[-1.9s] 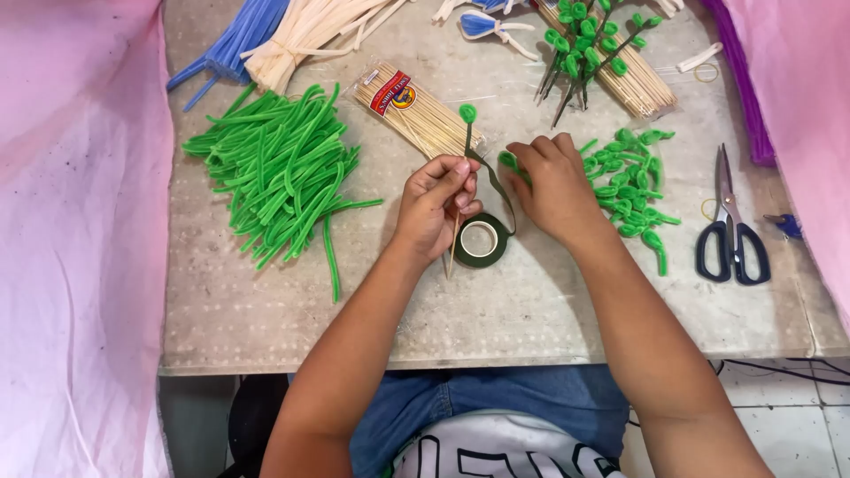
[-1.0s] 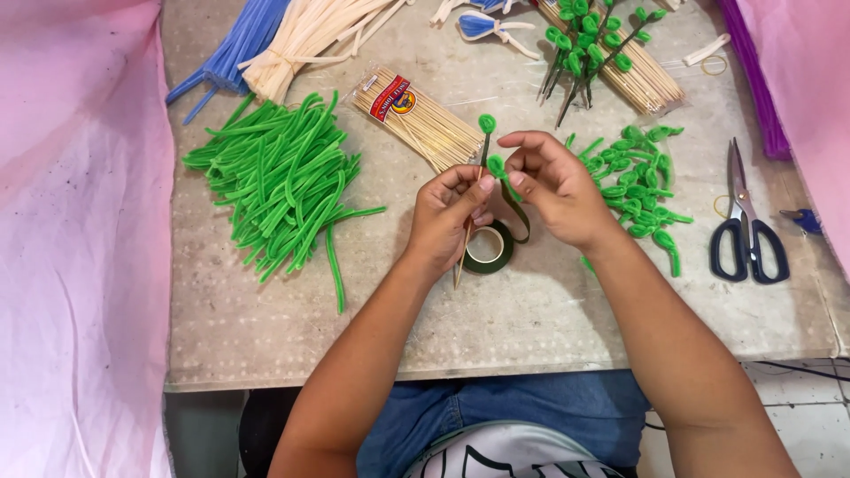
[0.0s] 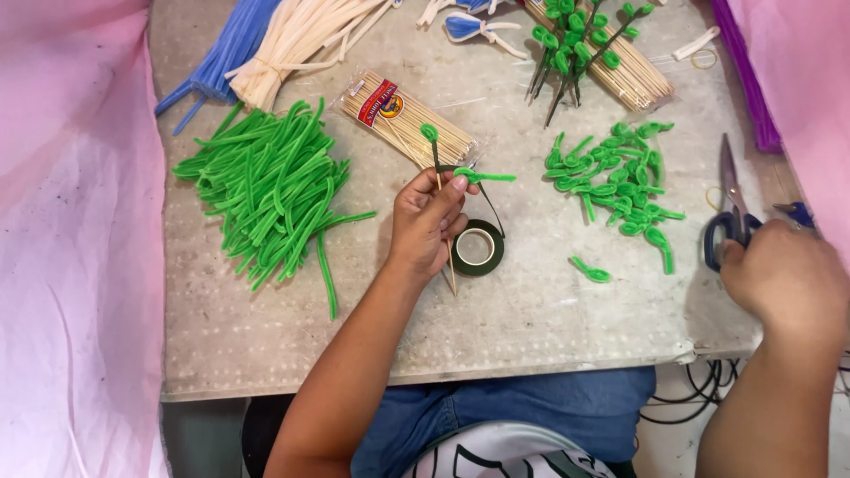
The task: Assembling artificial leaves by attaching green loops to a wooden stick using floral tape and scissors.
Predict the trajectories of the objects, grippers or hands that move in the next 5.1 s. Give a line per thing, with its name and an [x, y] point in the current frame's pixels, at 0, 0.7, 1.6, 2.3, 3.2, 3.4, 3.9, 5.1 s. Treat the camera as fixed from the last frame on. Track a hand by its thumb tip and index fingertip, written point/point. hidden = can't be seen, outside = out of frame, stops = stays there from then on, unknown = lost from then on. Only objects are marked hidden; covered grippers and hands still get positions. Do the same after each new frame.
wooden stick with green leaf tip: [442, 210] [447, 211] [465, 213] [464, 220] [466, 220] [465, 219] [473, 219] [471, 209]
scissors with dark blue handles: [736, 212] [550, 287] [536, 263] [738, 234] [725, 235] stops
green pipe-cleaner loop: [475, 177] [484, 184] [505, 207] [501, 211] [502, 220] [500, 216] [508, 215] [497, 167]
left hand: [462, 182]/[453, 184] [472, 190]/[467, 185] [495, 213]/[491, 208] [492, 215]/[488, 208] [500, 220]/[495, 215] [495, 215]/[491, 211] [504, 219]/[501, 214] [477, 194]/[492, 199]
right hand: [728, 243]/[769, 250] [541, 313]/[543, 306] [514, 281]/[523, 283] [730, 249]/[756, 282] [514, 232]/[504, 242] [506, 233]/[502, 245] [513, 229]/[504, 213] [507, 160]/[501, 160]

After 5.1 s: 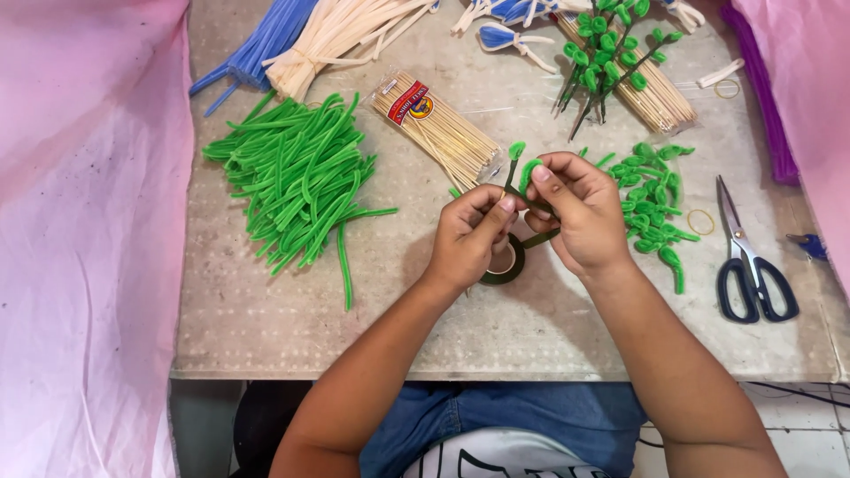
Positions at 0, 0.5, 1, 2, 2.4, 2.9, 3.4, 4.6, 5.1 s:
left hand: [508, 198]/[522, 204] [496, 193]/[497, 186] [504, 193]/[504, 183] [508, 194]/[510, 198] [512, 195]/[513, 195] [509, 192]/[514, 196] [501, 191]/[508, 199] [504, 191]/[514, 201] [517, 200]/[520, 207]
right hand: [539, 168]/[533, 168] [526, 182]/[525, 179] [532, 178]/[531, 178] [530, 182]/[533, 175] [528, 179]/[529, 179] [527, 185]/[525, 182] [517, 191]/[521, 189] [524, 187]/[522, 181] [531, 177]/[531, 185]

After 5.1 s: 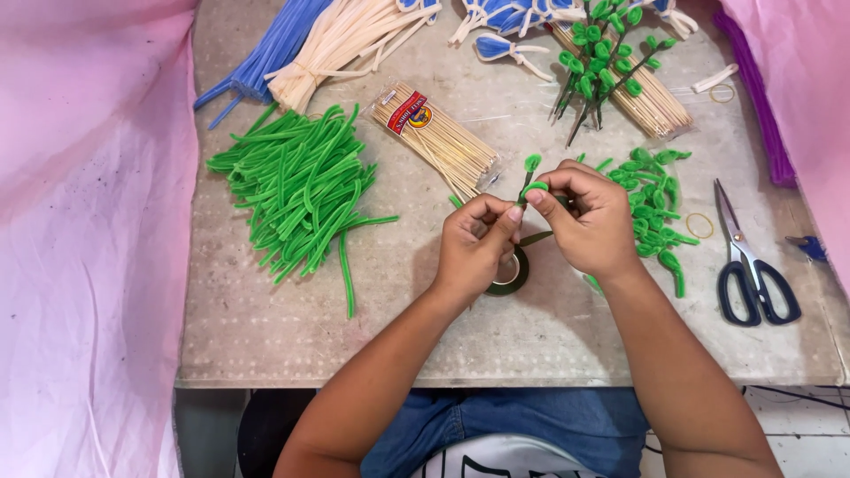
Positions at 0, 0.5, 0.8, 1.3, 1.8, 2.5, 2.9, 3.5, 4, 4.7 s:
green pipe-cleaner loop: [535, 190] [536, 188] [532, 185] [518, 189] [521, 193] [528, 189] [510, 180] [524, 181] [536, 179] [534, 175]
left hand: [516, 207]/[520, 214] [514, 206]/[522, 213] [510, 207]/[525, 211] [502, 202]/[520, 214] [506, 206]/[520, 223] [528, 214]/[518, 197] [511, 205]/[519, 207] stops
right hand: [529, 185]/[530, 193] [529, 187]/[530, 197] [534, 190]/[532, 199] [515, 194]/[518, 193] [521, 196]/[517, 191] [532, 194]/[532, 200] [528, 196]/[521, 203] [522, 204]/[521, 199] [522, 193]/[519, 194] [530, 198]/[524, 191]

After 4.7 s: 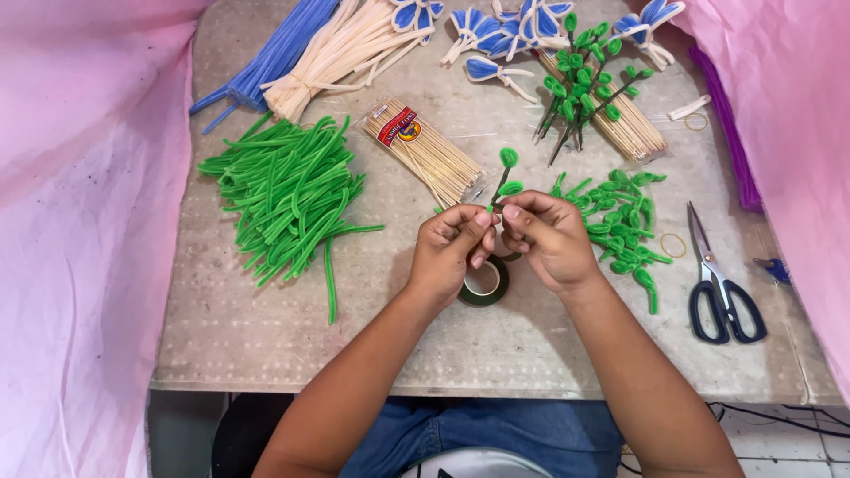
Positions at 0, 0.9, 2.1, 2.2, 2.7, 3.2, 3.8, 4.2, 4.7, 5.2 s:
left hand: [487, 212]/[494, 219] [490, 218]/[505, 230] [491, 216]/[496, 236] [497, 220]/[500, 235] [486, 214]/[494, 224] [481, 213]/[492, 225] [490, 221]/[503, 233] [486, 216]/[497, 223] [492, 225]/[506, 245] [496, 223]/[503, 232]
right hand: [506, 211]/[501, 204] [499, 215]/[499, 211] [495, 220]/[495, 221] [499, 220]/[499, 217] [505, 209]/[503, 205] [502, 207]/[500, 205] [504, 207]/[504, 212] [505, 204]/[502, 200] [507, 204]/[502, 214] [509, 203]/[512, 204]

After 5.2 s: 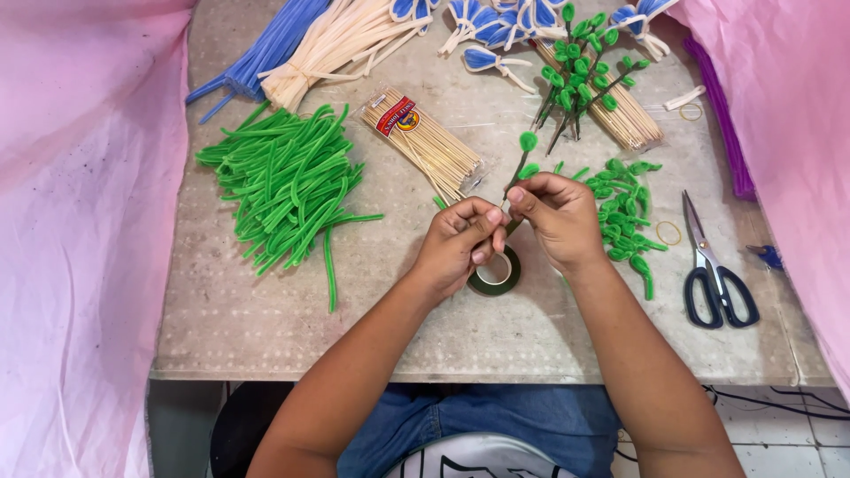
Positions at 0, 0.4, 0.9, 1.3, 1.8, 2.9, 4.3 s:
wooden stick with green leaf tip: [499, 207] [496, 221] [479, 250] [487, 229] [492, 201] [505, 206] [338, 138]
dark green floral tape roll: [494, 270] [494, 270] [494, 270] [494, 270] [494, 270] [494, 270] [521, 245]
green pipe-cleaner loop: [527, 171] [520, 184] [498, 214] [511, 206] [514, 172] [542, 168] [319, 92]
left hand: [498, 210]/[504, 219] [494, 202]/[490, 189] [492, 206]/[499, 216] [487, 196]/[493, 183] [488, 208]/[486, 208] [495, 211]/[502, 227] [349, 157]/[355, 163]
right hand: [510, 190]/[513, 191] [506, 200]/[507, 202] [479, 231]/[476, 231] [483, 220]/[485, 222] [508, 193]/[505, 185] [512, 198]/[505, 197] [491, 248]/[488, 239]

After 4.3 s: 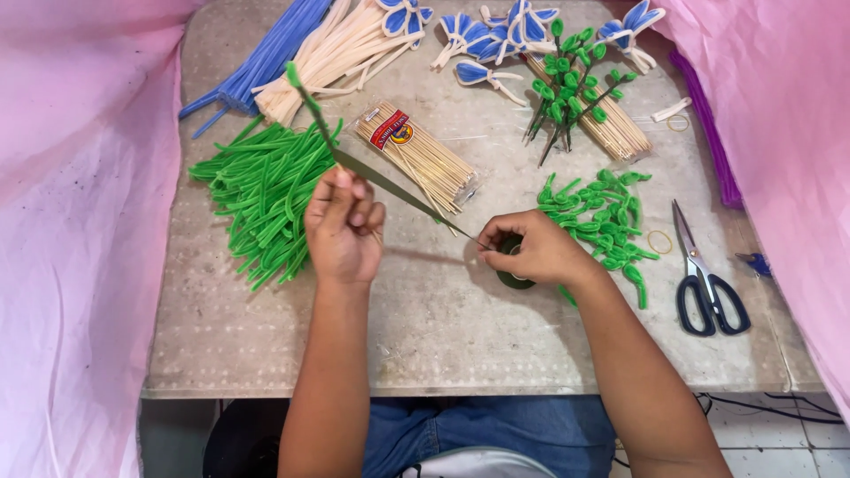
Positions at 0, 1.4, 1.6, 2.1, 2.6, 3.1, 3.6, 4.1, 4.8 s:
wooden stick with green leaf tip: [332, 154] [323, 154] [384, 169] [468, 193] [495, 204] [491, 203] [490, 207] [474, 197] [469, 194]
dark green floral tape roll: [515, 260] [467, 12] [467, 12] hidden hidden hidden hidden hidden hidden
green pipe-cleaner loop: [313, 109] [306, 110] [380, 127] [472, 146] [508, 170] [519, 173] [521, 174] [501, 164] [494, 160]
green pipe-cleaner loop: hidden hidden hidden hidden hidden hidden hidden [588, 205] [548, 180]
left hand: [343, 173]/[349, 178] [333, 177]/[338, 179] [386, 192]/[389, 190] [463, 210]/[463, 212] [490, 220]/[484, 219] [485, 218]/[480, 220] [487, 221]/[477, 221] [474, 211]/[465, 214] [471, 209]/[461, 211]
right hand: [485, 261]/[482, 251] [513, 207]/[512, 197] [512, 208]/[510, 203] [492, 212]/[495, 168] [507, 199]/[504, 199] [501, 199]/[506, 201] [495, 206]/[501, 201] [577, 215]/[573, 199] [553, 191]/[554, 179]

